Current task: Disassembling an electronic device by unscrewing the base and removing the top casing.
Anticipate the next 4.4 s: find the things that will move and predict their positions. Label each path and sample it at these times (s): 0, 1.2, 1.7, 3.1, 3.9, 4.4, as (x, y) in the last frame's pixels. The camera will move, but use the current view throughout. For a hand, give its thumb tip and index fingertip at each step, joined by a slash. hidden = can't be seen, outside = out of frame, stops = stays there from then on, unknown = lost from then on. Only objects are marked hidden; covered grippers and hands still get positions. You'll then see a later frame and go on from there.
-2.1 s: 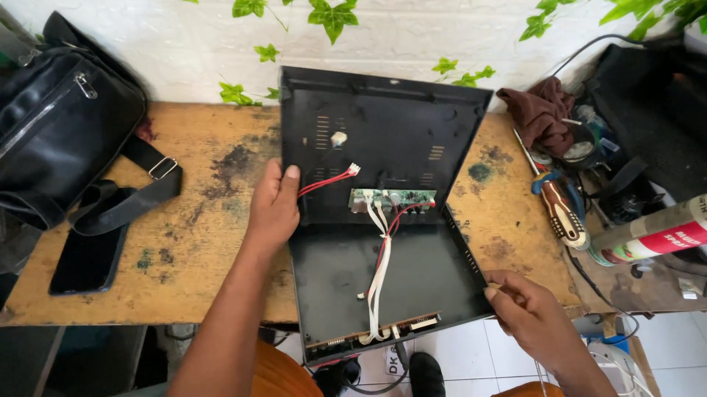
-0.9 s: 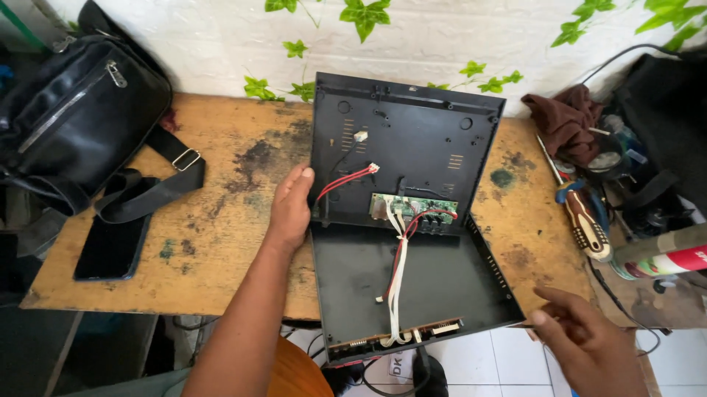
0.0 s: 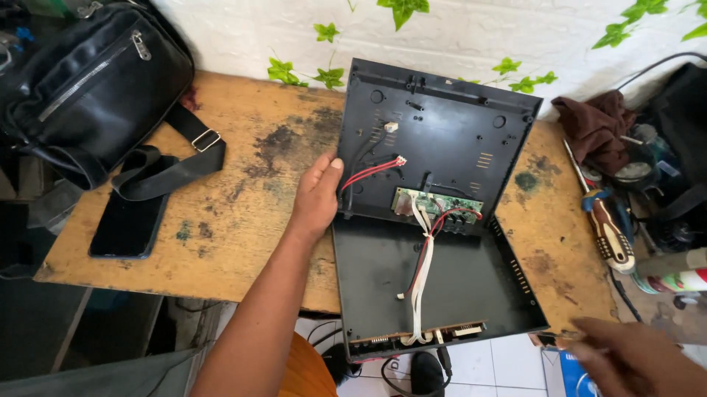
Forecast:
right hand: (572, 346)/(574, 319) (525, 284)/(512, 268) (594, 267)/(572, 254) (483, 210)/(474, 194) (490, 196)/(487, 200) (473, 190)/(472, 196)

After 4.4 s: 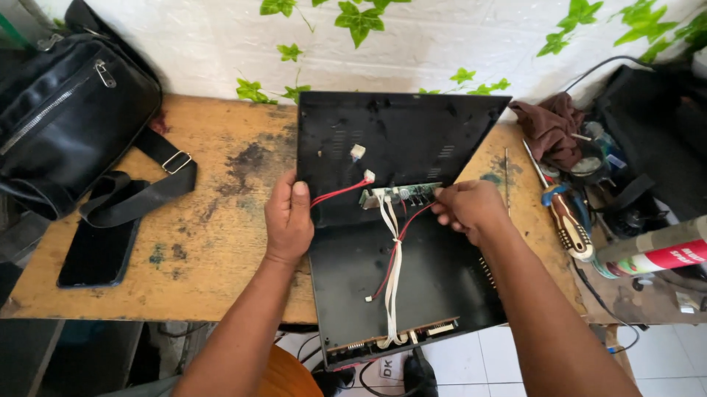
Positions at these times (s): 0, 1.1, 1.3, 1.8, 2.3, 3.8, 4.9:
black plastic device base with green circuit board: (391, 154) (382, 154) (373, 139) (377, 143) (381, 146) (385, 146) (379, 141)
thin red and black wire: (398, 243) (395, 241) (386, 228) (386, 231) (388, 233) (383, 248) (383, 248)
left hand: (297, 181)/(308, 168) (302, 175)/(314, 176) (295, 171)/(308, 174) (301, 173)/(314, 179) (301, 171)/(313, 176) (305, 171)/(314, 173) (356, 202)/(271, 141)
right hand: (439, 194)/(440, 199) (437, 196)/(436, 200) (407, 208)/(404, 211) (425, 219)/(433, 229) (427, 214)/(427, 212) (390, 190)/(397, 191) (384, 183)/(394, 187)

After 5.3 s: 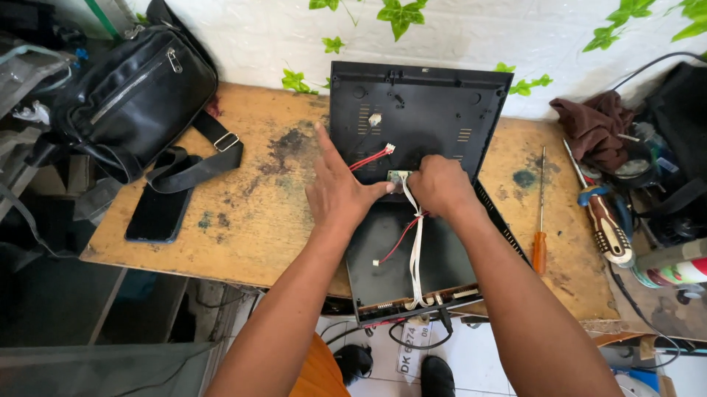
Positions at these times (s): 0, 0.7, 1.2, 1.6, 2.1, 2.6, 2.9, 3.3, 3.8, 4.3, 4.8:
black plastic device base with green circuit board: (413, 129) (415, 129) (415, 127) (403, 123) (406, 118) (405, 117) (406, 117) (403, 113) (405, 118) (389, 109) (376, 101)
black metal top casing with front panel: (431, 254) (431, 254) (431, 254) (431, 254) (431, 254) (431, 254) (431, 254) (431, 254) (431, 254) (434, 234) (436, 237)
left hand: (390, 187)/(312, 124) (392, 193)/(315, 126) (395, 190)/(316, 123) (390, 181)/(312, 121) (387, 175)/(309, 118) (388, 176)/(310, 119) (386, 176)/(308, 120) (385, 172)/(303, 124) (367, 160)/(301, 126) (355, 157)/(323, 143) (350, 154)/(323, 140)
right hand: (416, 174)/(422, 180) (419, 174)/(424, 175) (410, 173)/(419, 185) (407, 170)/(410, 186) (441, 189)/(448, 198) (445, 197)/(445, 207) (450, 219)/(447, 218) (451, 260)/(446, 252) (460, 320)/(457, 268) (473, 286)/(468, 272) (484, 287)/(470, 268)

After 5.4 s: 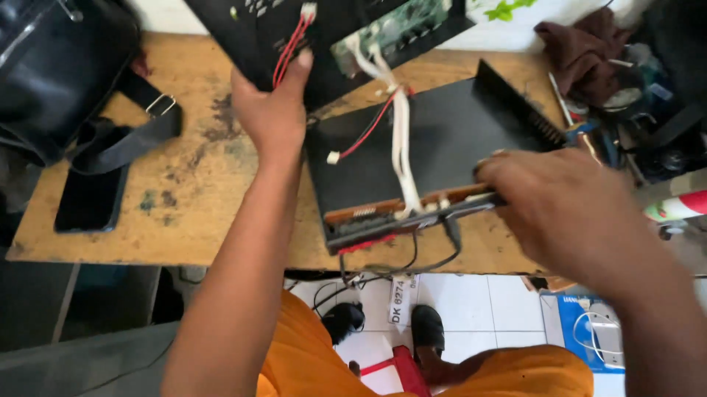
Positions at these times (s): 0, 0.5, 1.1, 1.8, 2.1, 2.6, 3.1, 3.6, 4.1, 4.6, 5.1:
black plastic device base with green circuit board: (337, 33) (360, 51) (385, 63) (383, 58) (383, 58) (391, 56) (389, 54) (382, 53) (385, 51) (377, 48) (375, 47)
black metal top casing with front panel: (420, 154) (414, 190) (408, 193) stops
white ribbon cable bundle: (401, 127) (401, 127) (401, 127) (407, 185) (404, 186) (408, 196) (413, 186) (407, 187) (412, 186) (407, 193) (407, 189)
left hand: (305, 55)/(276, 48) (323, 109)/(291, 89) (341, 115)/(312, 113) (335, 110)/(305, 122) (337, 114)/(305, 115) (335, 110)/(305, 118) (335, 110)/(306, 114) (362, 128)/(256, 61) (362, 128)/(256, 57) (360, 128)/(266, 59) (360, 122)/(262, 56)
right hand: (504, 203)/(490, 182) (461, 237)/(456, 226) (444, 168)/(429, 153) (374, 118)/(385, 123) (376, 117)/(386, 123) (378, 122)/(394, 118) (373, 120)/(384, 125) (376, 119)/(381, 124) (375, 120)/(382, 127) (383, 135)/(386, 134) (404, 142)/(421, 119)

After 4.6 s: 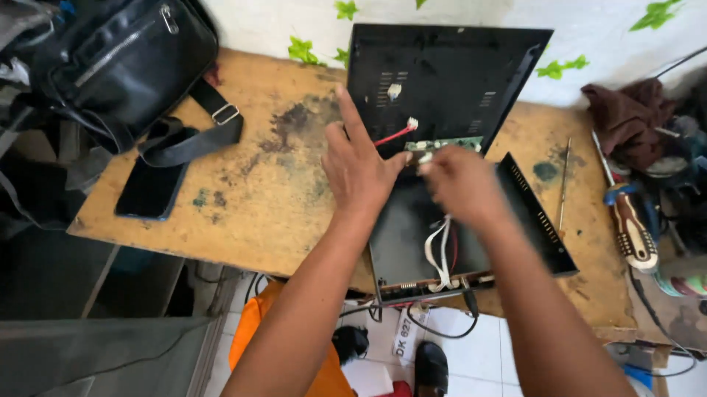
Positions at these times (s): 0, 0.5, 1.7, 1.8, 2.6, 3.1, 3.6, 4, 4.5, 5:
black plastic device base with green circuit board: (439, 90) (438, 89) (432, 86) (431, 85) (429, 93) (422, 84) (400, 76) (413, 61) (424, 82) (428, 87)
white ribbon cable bundle: (445, 227) (446, 223) (453, 225) (455, 224) (472, 238) (487, 240) (501, 243) (509, 242) (512, 239) (520, 237)
left hand: (408, 160)/(337, 89) (409, 154)/(336, 86) (412, 150)/(334, 91) (412, 150)/(334, 91) (377, 125)/(329, 85) (353, 107)/(341, 89) (337, 95)/(327, 84) (347, 79)/(343, 73) (359, 87)/(349, 79) (354, 103)/(332, 79)
right hand: (428, 169)/(430, 168) (447, 179)/(465, 159) (436, 162)/(442, 170) (439, 161)/(450, 172) (464, 199)/(471, 178) (475, 204)/(478, 182) (487, 214)/(496, 179) (487, 218)/(493, 184) (491, 216)/(498, 180) (506, 230)/(524, 181)

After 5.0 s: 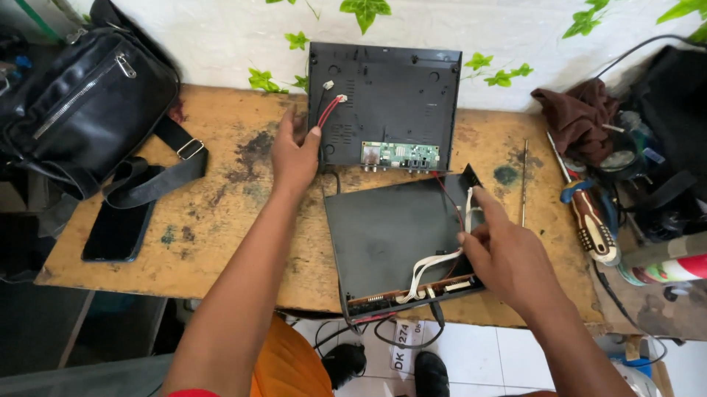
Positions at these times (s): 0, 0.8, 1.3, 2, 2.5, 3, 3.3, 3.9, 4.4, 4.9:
black plastic device base with green circuit board: (382, 108) (382, 111) (382, 112) (344, 114) (306, 135) (278, 141) (278, 143) (284, 144) stops
black metal top casing with front panel: (407, 245) (419, 241) (430, 238) (456, 253) (467, 243) (460, 234) (453, 226) (446, 215) (466, 178) (476, 176)
white ribbon cable bundle: (455, 251) (488, 256) stops
left hand: (313, 129)/(291, 108) (333, 170)/(320, 167) (325, 174)/(316, 171) (281, 163)/(272, 148) (238, 170)/(228, 164) (206, 175)/(204, 167) (208, 176)/(191, 160) (358, 234)/(340, 210) (378, 204)/(372, 171) (374, 215)/(366, 177)
right hand: (465, 239)/(478, 190) (452, 296)/(439, 272) (474, 291)/(466, 266) (502, 315)/(491, 298) (493, 306)/(495, 287) (479, 294)/(482, 277) (465, 284)/(469, 264) (460, 272)/(462, 262) (469, 261)/(468, 238) (475, 251)/(474, 243)

